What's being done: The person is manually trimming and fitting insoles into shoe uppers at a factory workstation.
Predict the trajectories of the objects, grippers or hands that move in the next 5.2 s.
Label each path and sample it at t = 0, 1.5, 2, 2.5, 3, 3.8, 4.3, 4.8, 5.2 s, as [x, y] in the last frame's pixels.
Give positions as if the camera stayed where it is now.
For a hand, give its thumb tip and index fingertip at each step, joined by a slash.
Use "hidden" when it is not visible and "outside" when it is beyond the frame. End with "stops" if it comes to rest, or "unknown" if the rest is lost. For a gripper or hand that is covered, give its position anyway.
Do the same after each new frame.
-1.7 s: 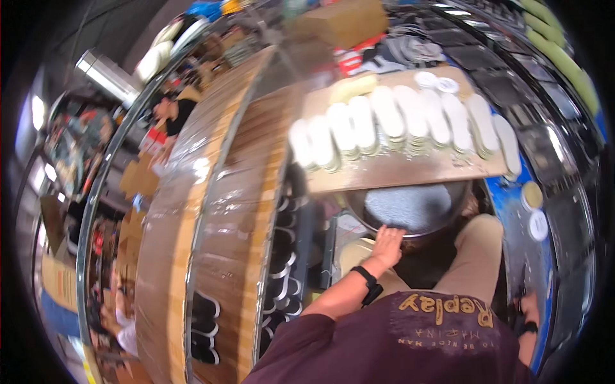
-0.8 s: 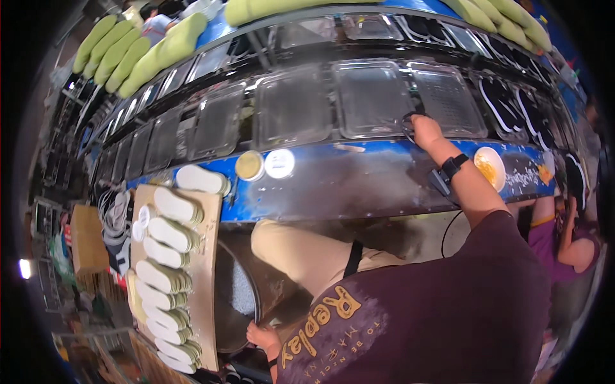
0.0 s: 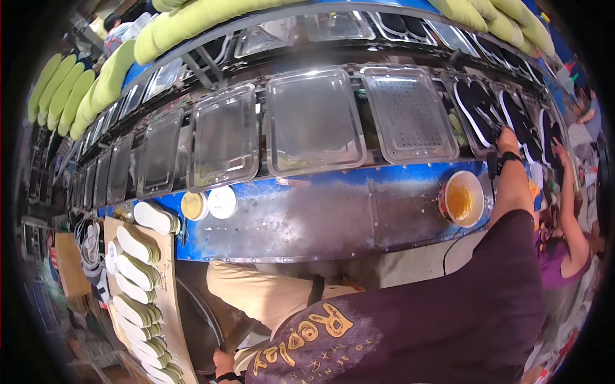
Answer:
black metal scissors: [494, 123] [226, 354] [199, 325] [218, 350] [221, 345] [234, 355] [233, 310] [230, 299] [223, 289]
pair of black slip-on shoes: [478, 110] [181, 359] [184, 360] outside outside outside [192, 373] outside outside
left hand: [233, 350]/[220, 350] [212, 357]/[212, 355] [205, 355]/[207, 353] outside outside [210, 377]/[212, 368] [229, 350]/[225, 352] outside outside
right hand: [499, 138]/[502, 128] [231, 346]/[222, 346] [212, 334]/[200, 319] [227, 358]/[219, 337] [232, 351]/[227, 333] [245, 359]/[235, 343] [244, 318]/[239, 303] [241, 304]/[234, 289] [231, 294]/[226, 281]

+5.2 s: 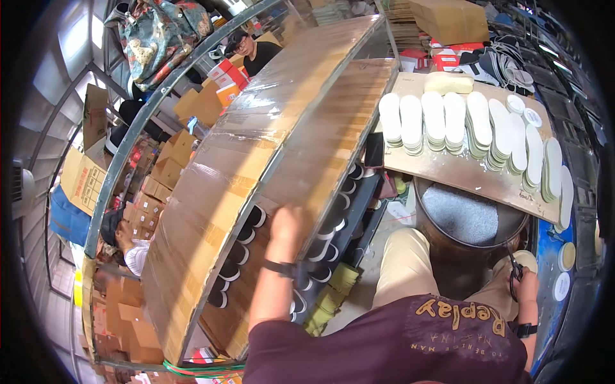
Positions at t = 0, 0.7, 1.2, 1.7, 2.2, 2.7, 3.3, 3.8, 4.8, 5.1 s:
black metal scissors: [515, 268] [519, 268] [518, 268] [517, 268] [518, 269] [515, 265] [530, 287] hidden [545, 296] [468, 244]
pair of black slip-on shoes: hidden hidden hidden hidden hidden hidden hidden hidden [548, 262] [484, 212]
left hand: [295, 212]/[290, 212] [408, 262]/[410, 249] [408, 260]/[410, 247] unknown
right hand: [510, 276]/[521, 274] [517, 281]/[523, 279] [518, 279]/[523, 277] [516, 281]/[522, 279] [516, 279]/[522, 278] [514, 277]/[520, 274] [527, 297]/[531, 291] unknown

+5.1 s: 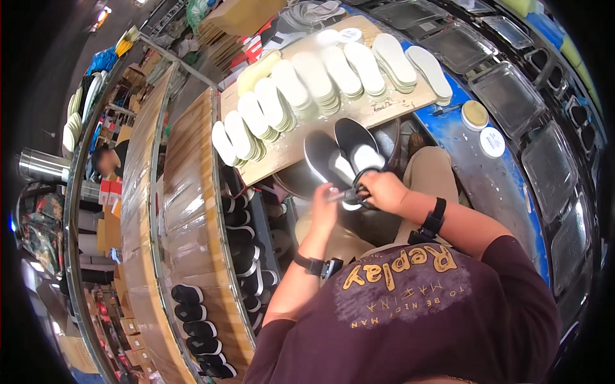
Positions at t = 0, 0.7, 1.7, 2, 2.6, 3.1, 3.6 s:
black metal scissors: [352, 194] [387, 166] [445, 174] [510, 230] hidden hidden hidden
pair of black slip-on shoes: [345, 158] [333, 177] [295, 197] [311, 180] [355, 171] stops
white and green insole: hidden hidden hidden [394, 59] [394, 59] [394, 53] [340, 45]
white and green insole: hidden hidden hidden [428, 71] [428, 71] [426, 69] [428, 52]
left hand: [336, 193]/[333, 187] [326, 185]/[330, 185] [289, 204]/[302, 199] [308, 186]/[314, 187] [355, 117]/[352, 117] [414, 86]/[405, 76] [317, 63]/[315, 63]
right hand: [371, 196]/[368, 185] [387, 183]/[396, 171] [446, 183]/[455, 177] [512, 242]/[518, 232] [451, 115]/[450, 107] [441, 100]/[442, 98] [456, 74]/[454, 69]

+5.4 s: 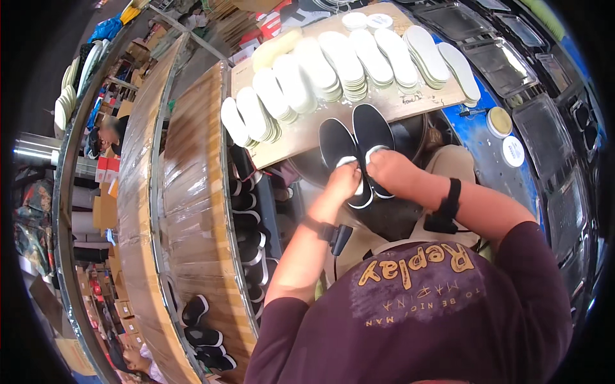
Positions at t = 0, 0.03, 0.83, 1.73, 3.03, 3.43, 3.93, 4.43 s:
pair of black slip-on shoes: [357, 154] [358, 154] [359, 149] [178, 118] hidden hidden hidden hidden
black slip-on shoe: hidden hidden hidden hidden [557, 303] [572, 263] [380, 162] [353, 152]
black slip-on shoe: hidden hidden hidden hidden [562, 318] [577, 266] [407, 136] [378, 142]
left hand: [358, 170]/[358, 164] [359, 170]/[358, 164] [376, 159]/[366, 170] [238, 129]/[237, 124] [339, 195]/[339, 180] [353, 195]/[350, 181] [391, 205]/[383, 186] [384, 193]/[380, 166]
right hand: [378, 176]/[376, 173] [379, 178]/[376, 174] [387, 197]/[391, 186] [475, 207]/[477, 206] [543, 335]/[549, 335] [577, 257]/[580, 266] [418, 188]/[421, 173] [428, 185]/[424, 173]

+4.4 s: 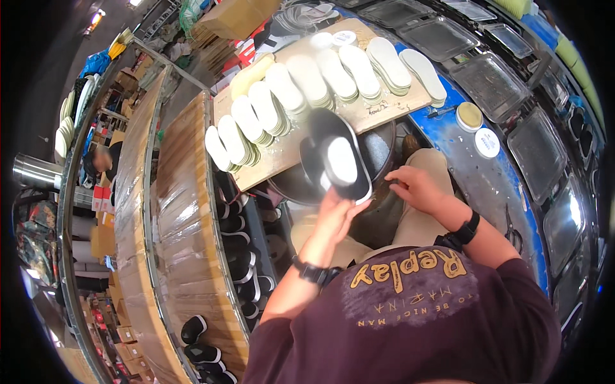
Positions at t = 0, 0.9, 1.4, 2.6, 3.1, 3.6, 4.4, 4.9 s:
black metal scissors: [513, 233] [506, 228] [357, 178] [375, 172] [504, 234] hidden hidden hidden
black slip-on shoe: [318, 168] [320, 164] [317, 205] [288, 227] [321, 181] [324, 174] stops
black slip-on shoe: [341, 156] [354, 164] [326, 178] [322, 203] [338, 175] [353, 162] stops
white and green insole: hidden hidden hidden hidden hidden [357, 68] [318, 59] [285, 205]
white and green insole: hidden hidden hidden hidden hidden [386, 59] [387, 57] [388, 158]
left hand: [353, 203]/[348, 178] [334, 171]/[331, 178] [313, 204]/[318, 201] [308, 218]/[319, 217] [311, 190]/[315, 196] [335, 135]/[334, 134] [297, 79]/[297, 74] [254, 217]/[256, 219]
right hand: [394, 190]/[389, 179] [509, 239]/[516, 228] [360, 193]/[368, 172] [373, 183]/[392, 174] [507, 241]/[511, 233] [431, 138]/[431, 132] [375, 87]/[372, 85] [426, 141]/[421, 137]

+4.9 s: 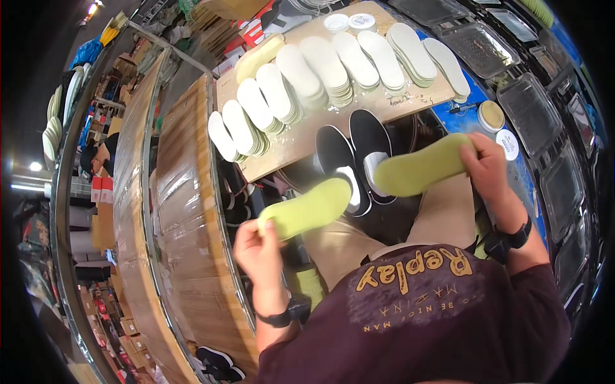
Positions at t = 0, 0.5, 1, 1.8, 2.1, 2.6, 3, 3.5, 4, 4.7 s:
black slip-on shoe: [341, 169] [341, 169] [338, 154] [324, 172] [323, 172] [327, 178] [330, 184] [334, 193] [306, 170] [325, 176]
white and green insole: [305, 208] [350, 191] [338, 160] hidden hidden hidden hidden hidden hidden [326, 186]
white and green insole: [424, 165] [379, 182] [377, 169] stops
left hand: [270, 221]/[272, 223] [357, 222]/[355, 222] [340, 174]/[339, 174] [340, 181]/[334, 175] [333, 181]/[329, 178] [337, 129]/[333, 125] [336, 142]/[331, 140] [321, 170]/[324, 172] [303, 177]/[313, 172] [323, 202]/[326, 197]
right hand: [460, 147]/[454, 142] [393, 213]/[388, 206] [382, 191]/[390, 187] [392, 202]/[394, 195] [400, 198]/[396, 192] [448, 166]/[447, 162] [447, 165]/[445, 161] [448, 167]/[448, 165] stops

